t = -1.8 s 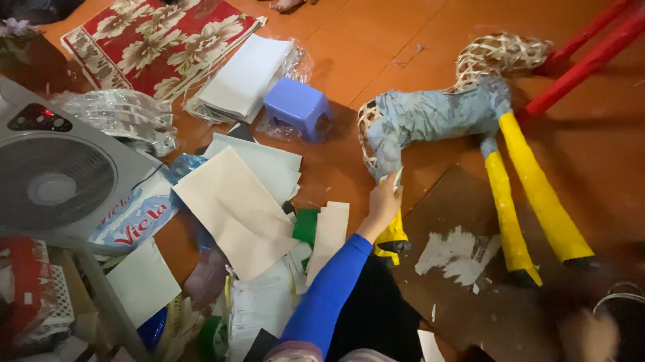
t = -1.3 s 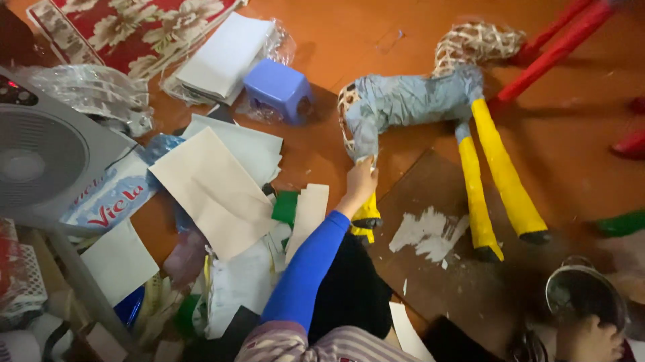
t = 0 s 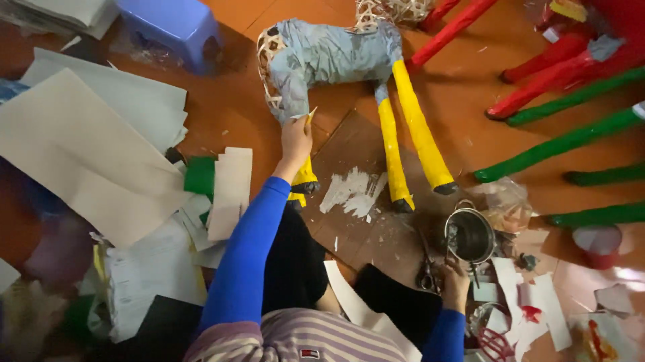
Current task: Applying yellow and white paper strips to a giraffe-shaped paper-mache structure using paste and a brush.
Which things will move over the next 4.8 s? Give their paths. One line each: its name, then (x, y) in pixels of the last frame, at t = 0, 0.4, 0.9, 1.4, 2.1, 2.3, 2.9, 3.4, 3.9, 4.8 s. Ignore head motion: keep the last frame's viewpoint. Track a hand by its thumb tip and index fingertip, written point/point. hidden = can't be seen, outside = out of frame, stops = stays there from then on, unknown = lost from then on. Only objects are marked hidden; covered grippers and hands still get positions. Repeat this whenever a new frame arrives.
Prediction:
short yellow and white paper strip: (307, 118) (302, 120) (295, 128) (297, 129) (308, 129) (309, 132) (314, 131) (316, 135) (302, 127) (309, 125)
thin paste brush: hidden (501, 213) (322, 151) (326, 163) (462, 234) (497, 252) hidden hidden hidden hidden
left hand: (307, 122)/(308, 117) (307, 123)/(311, 125) (297, 136)/(298, 117) (295, 147)/(296, 117) (300, 145)/(305, 118) (293, 121)/(308, 123) (283, 116)/(317, 124) (328, 145)/(300, 134) (306, 130)/(306, 128) (278, 175)/(286, 172)
right hand: (442, 267)/(443, 258) (484, 248)/(484, 239) (337, 170)/(333, 161) (339, 173)/(335, 167) (446, 214)/(447, 208) (498, 265)/(497, 271) (305, 144)/(311, 149) (319, 143)/(318, 145) (292, 126)/(316, 121) (341, 149)/(350, 141)

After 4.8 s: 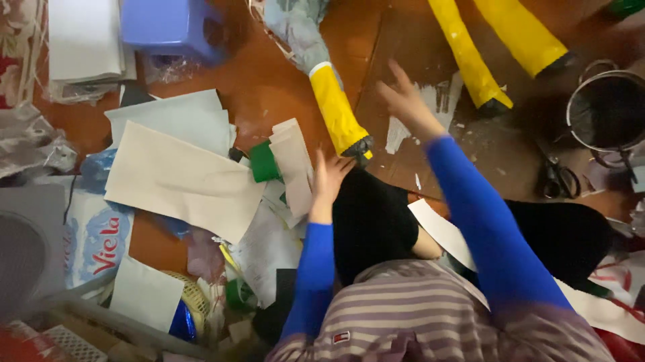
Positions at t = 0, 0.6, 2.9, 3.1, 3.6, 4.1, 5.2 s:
bunch of long white-backed yellow paper strips: (479, 266) (565, 326) hidden hidden outside outside outside
left hand: (320, 149)/(330, 138) (427, 216)/(424, 211) (454, 147)/(455, 107) (456, 170)/(467, 134) (480, 201)/(463, 200) (478, 250)/(472, 238) (491, 291)/(490, 257)
right hand: (380, 89)/(390, 70) (486, 261)/(497, 264) (604, 199)/outside (517, 205)/(521, 206) (487, 197)/(497, 200) (526, 232)/(530, 245) (522, 254)/(543, 276)

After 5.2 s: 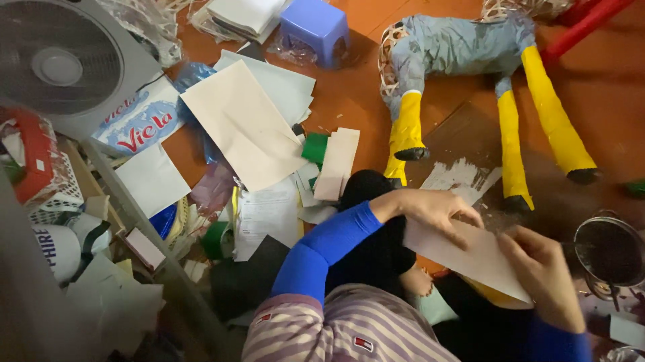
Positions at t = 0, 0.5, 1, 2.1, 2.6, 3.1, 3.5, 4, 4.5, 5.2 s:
bunch of long white-backed yellow paper strips: (469, 256) (486, 265) (424, 261) (457, 259) (483, 264) (481, 264) (481, 263) (487, 258) (491, 262) (491, 262)
long yellow and white paper strip: hidden hidden hidden hidden hidden hidden hidden hidden (466, 218) (470, 231)
left hand: (469, 248)/(474, 239) (439, 217)/(417, 215) (443, 236)/(444, 239) (444, 262)/(449, 241) (431, 232)/(440, 233) (441, 239)/(435, 234) (430, 234)/(433, 230) (446, 227)/(443, 227) (441, 215)/(430, 212) (442, 252)/(439, 246)
right hand: (500, 237)/(508, 258) (539, 237)/(535, 242) (343, 285)/(355, 281) (495, 249)/(494, 254) (557, 278)/(569, 286) (546, 251)/(563, 247) (585, 278)/(587, 283) (562, 270)/(554, 277) (548, 282)/(552, 284) (501, 264)/(503, 248)

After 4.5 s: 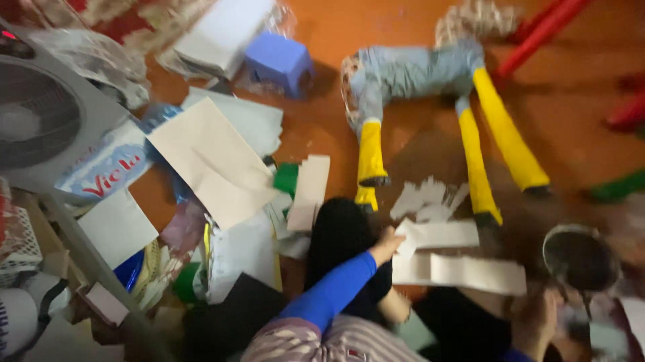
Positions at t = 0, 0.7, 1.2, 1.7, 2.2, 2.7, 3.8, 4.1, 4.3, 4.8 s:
thin paste brush: hidden (475, 246) (473, 245) (459, 269) (492, 274) (536, 258) (609, 275) hidden hidden hidden
long yellow and white paper strip: (435, 234) (444, 247) (442, 243) (441, 245) (446, 246) (454, 231) (444, 214) (443, 209) (426, 167) (407, 81)
left hand: (411, 233)/(402, 231) (418, 271)/(415, 264) (417, 274)/(418, 267) (417, 274)/(419, 268) (429, 262)/(428, 262) (449, 226)/(448, 226) (431, 204)/(444, 205) (431, 193)/(431, 199) (395, 175)/(402, 173) (338, 101)/(345, 92)
right hand: (523, 293)/(527, 294) (476, 278)/(476, 261) (453, 273)/(471, 257) (452, 286)/(460, 265) (489, 278)/(497, 268) (508, 277)/(521, 268) (579, 293)/(582, 282) (456, 222)/(444, 218) (421, 161)/(417, 147) (384, 105)/(390, 108)

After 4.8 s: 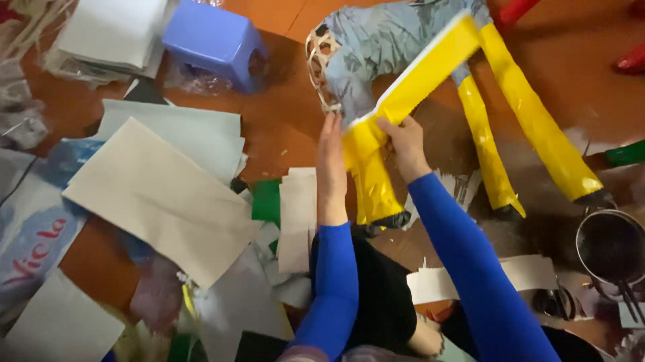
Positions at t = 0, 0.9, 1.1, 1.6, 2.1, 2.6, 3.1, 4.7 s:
paper-mache giraffe with yellow legs: (403, 45) (403, 45) (403, 45) (403, 45) (403, 45) (403, 45) (403, 45) (417, 41)
long yellow and white paper strip: (413, 85) (396, 122) (396, 129) (401, 123) (395, 125) (381, 136) (378, 135) (370, 101)
left hand: (325, 135)/(329, 115) (349, 147)/(338, 137) (361, 148)/(357, 147) (381, 131)/(364, 132) (398, 144)/(377, 135) (396, 141)/(375, 128) (346, 119)/(315, 111) (358, 86)/(363, 77)
right hand: (381, 116)/(388, 115) (399, 121)/(399, 122) (398, 129)/(400, 132) (409, 129)/(410, 128) (408, 139)/(406, 150) (370, 114)/(368, 133) (366, 124)/(359, 133) (378, 121)/(355, 137)

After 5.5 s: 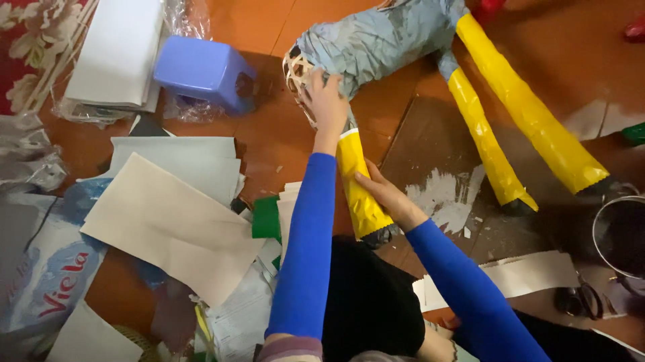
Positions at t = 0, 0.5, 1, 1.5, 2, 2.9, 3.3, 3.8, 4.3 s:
paper-mache giraffe with yellow legs: (383, 48) (372, 12) (355, 40) (342, 55) (315, 24) stops
thin paste brush: hidden hidden hidden hidden hidden outside (583, 260) (481, 195) (468, 291)
bunch of long white-backed yellow paper strips: (499, 279) (499, 279) (499, 279) (499, 279) (508, 279) (524, 291) (530, 282) stops
long yellow and white paper strip: (348, 121) (428, 80) (428, 80) (428, 80) (428, 80) (428, 80) (428, 80) (428, 80) hidden
long yellow and white paper strip: hidden hidden hidden hidden hidden hidden (449, 225) (457, 227) (456, 208)
left hand: (344, 96)/(336, 77) (323, 181)/(331, 174) (338, 239)/(294, 173) (277, 228)/(282, 192) (387, 254)/(387, 251) (458, 269)/(458, 262) (440, 249)/(433, 246) (449, 255)/(441, 253) (446, 256)/(443, 258)
right hand: (347, 171)/(355, 156) (333, 107)/(342, 95) (467, 180)/(418, 171) (465, 250)/(445, 183) (448, 282)/(442, 288) (617, 287)/(625, 277) (568, 285)/(568, 273) (492, 230)/(490, 211) (489, 334)/(485, 317)

